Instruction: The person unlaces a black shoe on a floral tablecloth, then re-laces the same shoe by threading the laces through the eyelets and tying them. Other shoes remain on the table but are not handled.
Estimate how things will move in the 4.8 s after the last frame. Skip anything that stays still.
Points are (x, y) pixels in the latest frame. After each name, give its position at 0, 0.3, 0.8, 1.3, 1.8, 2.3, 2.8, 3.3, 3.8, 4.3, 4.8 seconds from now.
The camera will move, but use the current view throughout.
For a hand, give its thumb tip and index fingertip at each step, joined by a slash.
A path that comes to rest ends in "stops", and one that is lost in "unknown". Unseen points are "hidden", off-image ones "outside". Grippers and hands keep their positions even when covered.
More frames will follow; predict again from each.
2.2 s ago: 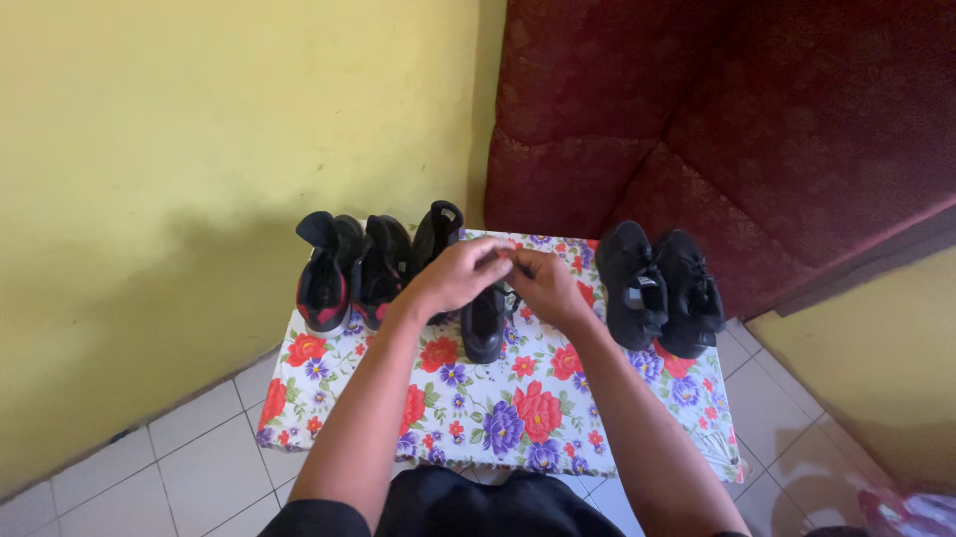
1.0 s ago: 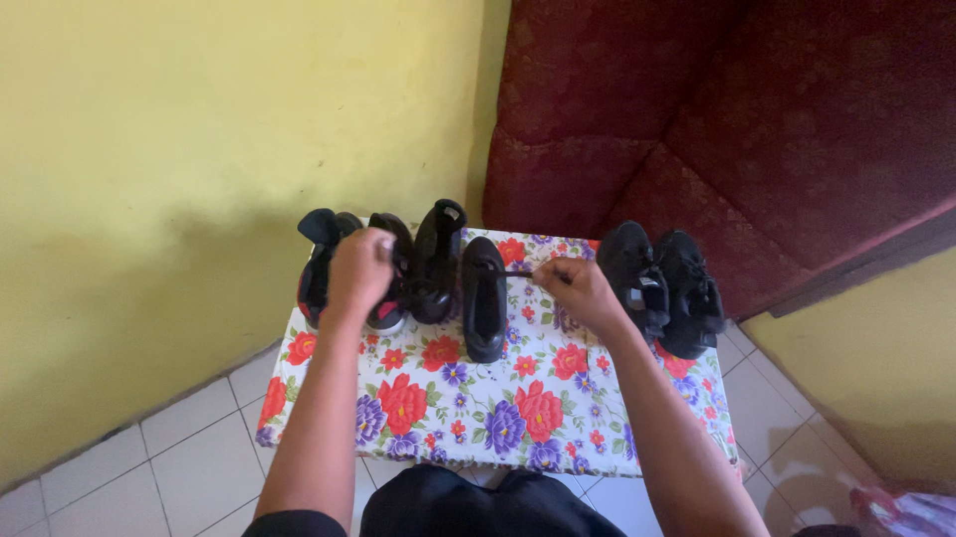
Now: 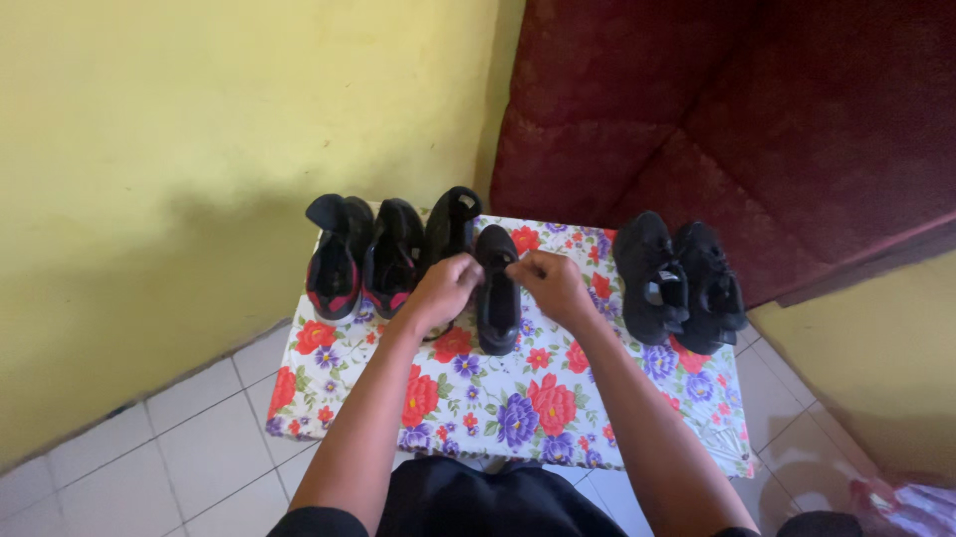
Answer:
black low-top shoe: (497, 291) (496, 289) (501, 288) (515, 295) (537, 299) (541, 306) (563, 324) (552, 320) stops
black shoelace: (493, 267) (442, 345) (418, 319) (425, 325) (436, 343) (438, 347) (440, 351) (433, 346) (427, 339) stops
left hand: (477, 269)/(477, 275) (477, 278)/(464, 271) (504, 293)/(502, 262) (502, 311)/(515, 289) (520, 316)/(512, 293) (526, 313)/(515, 313) (528, 306)/(526, 318) (513, 292)/(507, 298) (521, 288)/(511, 290) (520, 283)/(508, 283) (525, 287)/(517, 285)
right hand: (513, 273)/(519, 276) (501, 301)/(525, 264) (514, 307)/(524, 281) (533, 313)/(533, 291) (541, 304)/(530, 273) (546, 341)/(535, 315) (574, 348)/(574, 299) (551, 311)/(551, 297) stops

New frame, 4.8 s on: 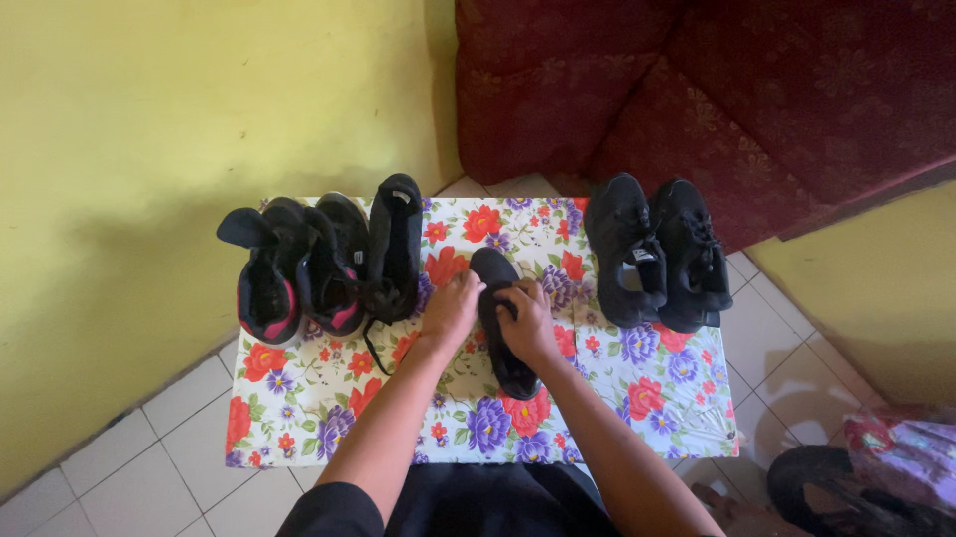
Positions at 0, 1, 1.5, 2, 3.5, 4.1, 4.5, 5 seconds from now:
black shoelace: (373, 351) (377, 356) (378, 358) (377, 352) (410, 356) stops
left hand: (479, 286)/(470, 283) (483, 284)/(477, 283) (487, 286)/(478, 283) (490, 292)/(490, 279) (503, 297)/(497, 294) (501, 295)/(494, 292) stops
right hand: (502, 310)/(502, 294) (493, 306)/(494, 288) (495, 296)/(496, 294) (527, 273)/(534, 281) (521, 296)/(519, 285) stops

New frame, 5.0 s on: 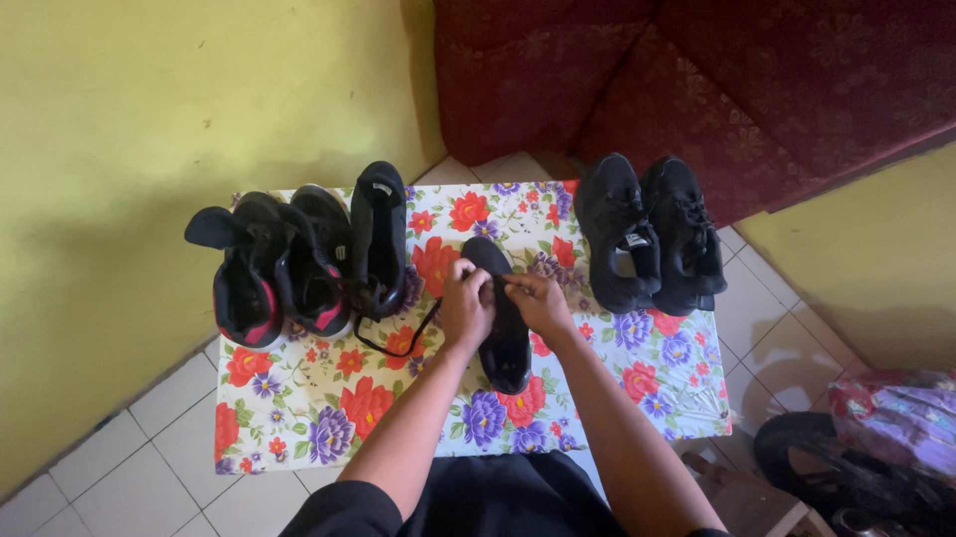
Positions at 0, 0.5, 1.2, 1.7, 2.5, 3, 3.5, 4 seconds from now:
black shoelace: (400, 354) (403, 351) (405, 344) (405, 347) (399, 336) (534, 261) (532, 246) (536, 246)
left hand: (489, 284)/(488, 281) (491, 285)/(491, 281) (490, 279)/(488, 276) (495, 292)/(480, 266) (491, 307)/(471, 273) (494, 309)/(470, 279) stops
right hand: (508, 288)/(505, 279) (507, 293)/(504, 281) (509, 283)/(509, 273) (508, 270)/(507, 264) (498, 277)/(510, 269) (552, 238)/(550, 249) (508, 279)/(518, 282) (519, 267)/(531, 288)

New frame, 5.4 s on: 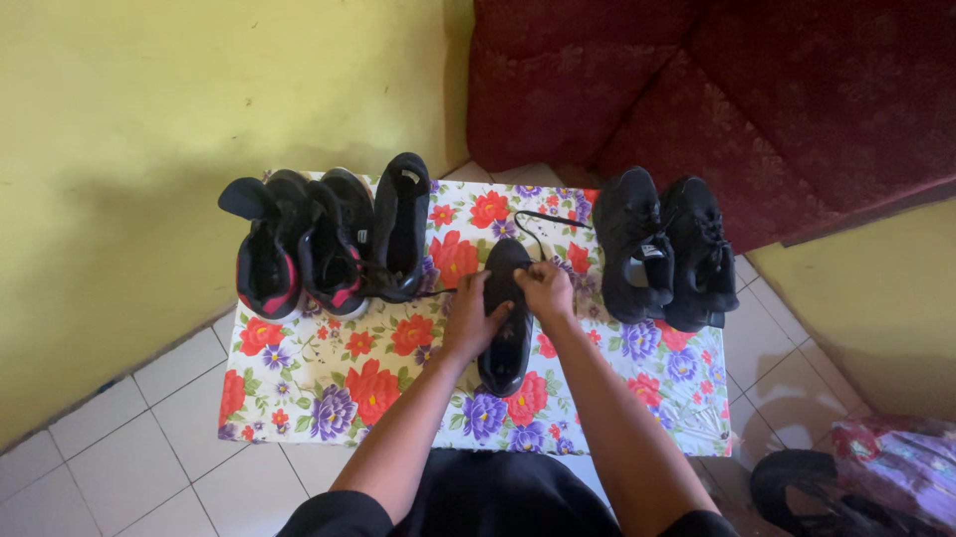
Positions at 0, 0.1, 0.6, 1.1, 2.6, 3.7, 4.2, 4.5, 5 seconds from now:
black low-top shoe: (506, 318) (507, 317) (506, 316) (506, 316) (484, 374) stops
black shoelace: (535, 239) (533, 239) (544, 244) (553, 248) (553, 249) (460, 248) (458, 244) (475, 254) (484, 239)
left hand: (510, 305)/(485, 269) (510, 305)/(485, 269) (510, 304)/(485, 270) (511, 303)/(485, 269) (451, 172)/(455, 196) (445, 172)/(458, 184) (434, 168)/(437, 182) (468, 192)/(476, 204) (465, 194)/(476, 211)
right hand: (517, 272)/(528, 278) (523, 265)/(532, 264) (522, 272)/(523, 274) (522, 270)/(524, 277) (587, 172)/(569, 184) (507, 173)/(498, 185) (479, 221)/(471, 225) (498, 202)/(475, 212) (490, 210)/(478, 221)

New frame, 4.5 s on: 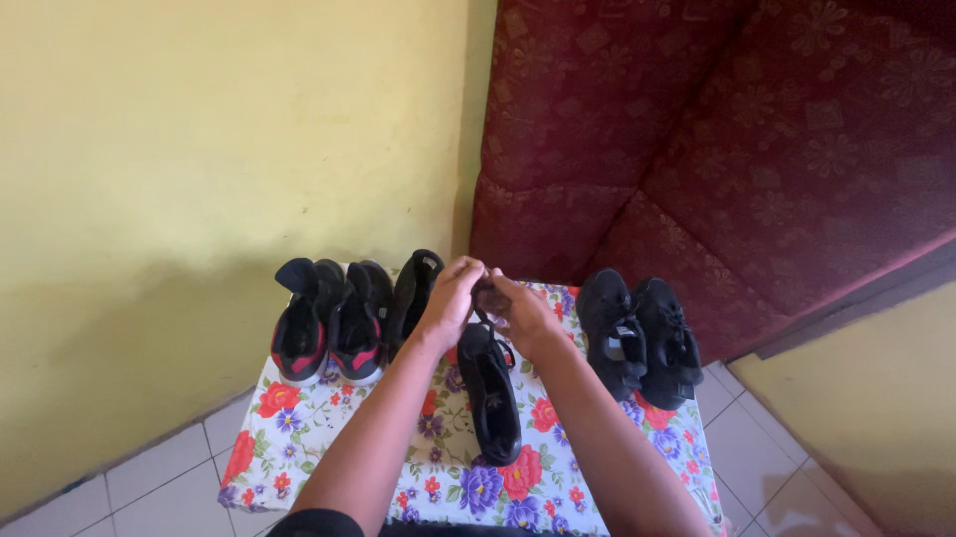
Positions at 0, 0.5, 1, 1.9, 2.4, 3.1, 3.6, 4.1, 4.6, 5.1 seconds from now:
black shoelace: (484, 313) (492, 297) (494, 319) (490, 294) (486, 290) (477, 306) (477, 343) (471, 339) (465, 339) (462, 331)
left hand: (480, 265)/(486, 274) (480, 262)/(487, 274) (480, 261)/(487, 273) (489, 272)/(499, 274) (484, 271)/(494, 276) (465, 258)/(473, 268) (477, 335)/(473, 347) (465, 326)/(473, 329) (474, 337)/(475, 343) (472, 335)/(474, 335)
right hand: (502, 274)/(484, 282) (497, 276)/(487, 287) (486, 288)/(482, 291) (489, 286)/(488, 291) (489, 296)/(486, 298) (484, 304)/(481, 317) (482, 341)/(476, 335) (476, 361)/(480, 357) (484, 343)/(480, 348) (470, 369)/(487, 330)

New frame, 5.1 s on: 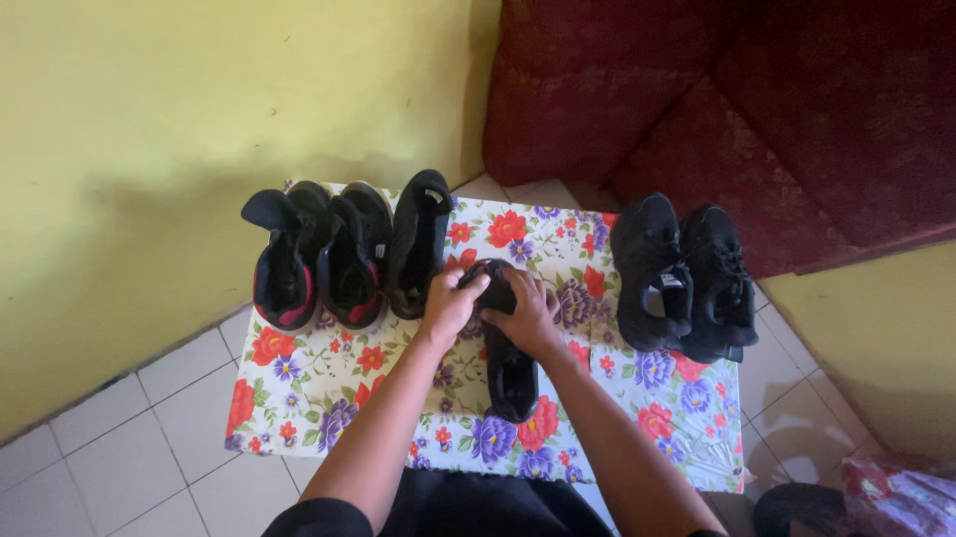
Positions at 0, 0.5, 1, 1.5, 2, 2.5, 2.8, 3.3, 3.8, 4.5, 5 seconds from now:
black low-top shoe: (508, 343) (509, 350) (517, 353) (515, 367) (515, 367) (515, 367) (515, 367) (515, 367) (515, 367) (539, 364) (541, 367)
black shoelace: (475, 273) (473, 239) (500, 253) (517, 251) (566, 321) (579, 325) (594, 320) (589, 316) (547, 327) (483, 275) (483, 274)
left hand: (487, 279)/(489, 277) (472, 231)/(475, 234) (500, 235)/(500, 227) (499, 227)/(499, 226) (450, 158)/(459, 160) (520, 116)/(488, 66) (560, 173)/(559, 151) (568, 230)/(570, 215) (509, 283)/(504, 279) (513, 338)/(512, 320) (514, 342)/(516, 324)
right hand: (483, 317)/(505, 272) (484, 317)/(505, 274) (494, 304)/(509, 283) (530, 271)/(525, 274) (615, 206)/(591, 223) (670, 192)/(638, 190) (652, 196)/(635, 203) (574, 240)/(557, 235) (541, 284)/(535, 282) (541, 327)/(543, 323) (531, 331)/(538, 325)

